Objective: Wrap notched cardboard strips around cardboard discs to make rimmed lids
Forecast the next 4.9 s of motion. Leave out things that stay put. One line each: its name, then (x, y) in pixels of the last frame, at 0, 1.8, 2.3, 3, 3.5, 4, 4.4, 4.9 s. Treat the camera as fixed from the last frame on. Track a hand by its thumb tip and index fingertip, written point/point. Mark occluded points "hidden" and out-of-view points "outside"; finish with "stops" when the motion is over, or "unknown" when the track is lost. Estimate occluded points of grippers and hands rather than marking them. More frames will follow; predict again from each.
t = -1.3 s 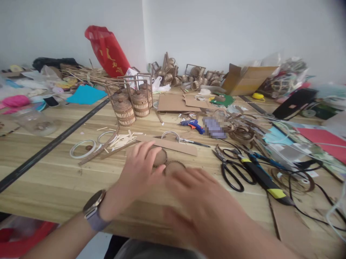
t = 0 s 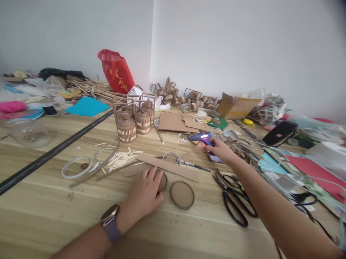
blue hot glue gun: (203, 137) (291, 165) (279, 152) (240, 173) (219, 198) (217, 212) (217, 213) (216, 203)
round cardboard lid with notched rim: (159, 182) hidden (173, 186) (168, 184) (173, 191) (182, 206) (184, 210) (186, 211)
right hand: (201, 144)/(203, 144) (260, 165)/(261, 167) (242, 151)/(243, 152) (225, 182)/(221, 187) (196, 197)/(201, 196) (197, 207)/(200, 208) (199, 205)/(201, 205) (197, 199)/(200, 200)

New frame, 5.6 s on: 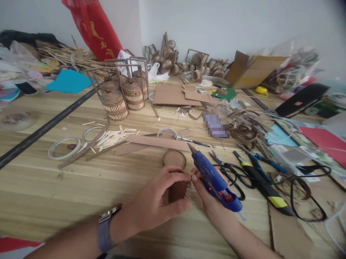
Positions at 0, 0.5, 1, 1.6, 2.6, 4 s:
blue hot glue gun: (214, 181) (220, 181) (213, 187) (213, 184) (216, 188) (218, 189)
round cardboard lid with notched rim: (178, 191) (167, 174) (164, 172) (165, 174) hidden (175, 198)
left hand: (189, 205)/(192, 181) (177, 181)/(171, 158) (174, 179)/(167, 155) (175, 185)/(169, 156) unknown
right hand: (193, 174)/(195, 175) (197, 185)/(196, 181) (196, 194)/(192, 191) (198, 192)/(193, 194) (197, 191)/(196, 194) (191, 184)/(196, 184)

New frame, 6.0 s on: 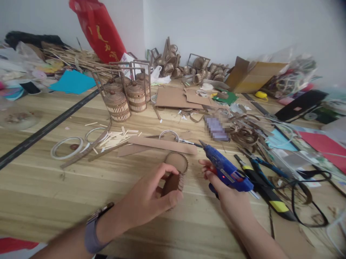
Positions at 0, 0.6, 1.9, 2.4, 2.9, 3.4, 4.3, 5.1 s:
blue hot glue gun: (225, 170) (225, 175) (217, 190) (219, 192) (219, 194) stops
round cardboard lid with notched rim: (172, 188) (171, 183) (169, 179) (170, 181) (169, 183) stops
left hand: (182, 192)/(179, 177) (178, 188)/(180, 172) (177, 187)/(176, 162) (179, 191)/(179, 164) (177, 191)/(180, 167) (177, 191)/(180, 168) (179, 192)/(179, 169) (177, 194)/(181, 171)
right hand: (206, 168)/(205, 167) (203, 173)/(206, 176) (198, 190)/(201, 197) (199, 193)/(203, 199) (198, 193)/(206, 201) (199, 191)/(209, 201) (198, 192)/(209, 201) (201, 194)/(209, 200)

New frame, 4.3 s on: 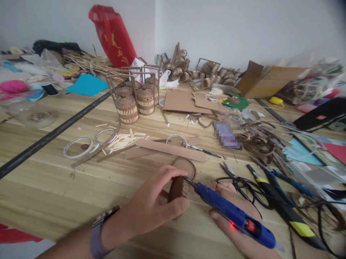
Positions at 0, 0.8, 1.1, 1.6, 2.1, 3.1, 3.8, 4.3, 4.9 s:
right hand: (209, 204)/(220, 215) (212, 208)/(220, 214) (210, 207)/(220, 215) (209, 206)/(216, 213) (210, 206)/(219, 215) (209, 211)/(211, 212) (209, 206)/(220, 216) (209, 205)/(220, 217) (210, 211)/(211, 212)

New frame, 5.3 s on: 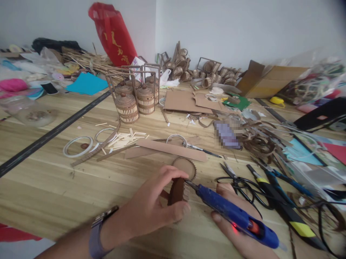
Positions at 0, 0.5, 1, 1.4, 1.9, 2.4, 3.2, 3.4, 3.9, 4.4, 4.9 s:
blue hot glue gun: (235, 214) (228, 205) (235, 199) (221, 190) (204, 200) (214, 208) (220, 213) (218, 211) (220, 199) (233, 197) (235, 190)
round cardboard lid with notched rim: (178, 195) (178, 191) (176, 187) (170, 190) (170, 190) (170, 190) (170, 190) (170, 190) (168, 190) (199, 203) (200, 198)
left hand: (187, 206)/(190, 179) (188, 202)/(187, 177) (182, 193)/(182, 168) (180, 202)/(185, 185) (243, 254)/(222, 254) outside outside outside (172, 201)/(175, 175) (210, 218)/(202, 179) (206, 215)/(206, 193)
right hand: (210, 205)/(221, 216) (207, 202)/(215, 210) (214, 195)/(214, 203) (206, 188)/(210, 195) (199, 197)/(201, 198) (211, 205)/(207, 199) (222, 208)/(214, 203) (218, 207)/(210, 205) (205, 195)/(208, 200) (206, 194)/(210, 187) (210, 188)/(213, 187)

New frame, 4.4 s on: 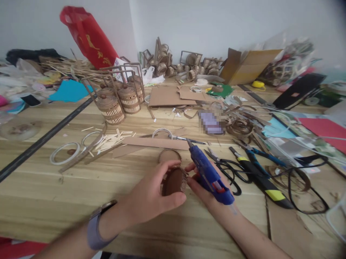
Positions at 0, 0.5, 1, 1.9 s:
round cardboard lid with notched rim: (174, 183) (175, 180) (176, 183) (164, 164)
left hand: (186, 195)/(182, 164) (184, 194)/(185, 176) (186, 197)/(185, 175) (172, 169)/(167, 158)
right hand: (186, 177)/(190, 170) (189, 171)/(193, 170) (187, 174)/(190, 171) (190, 175)/(193, 183)

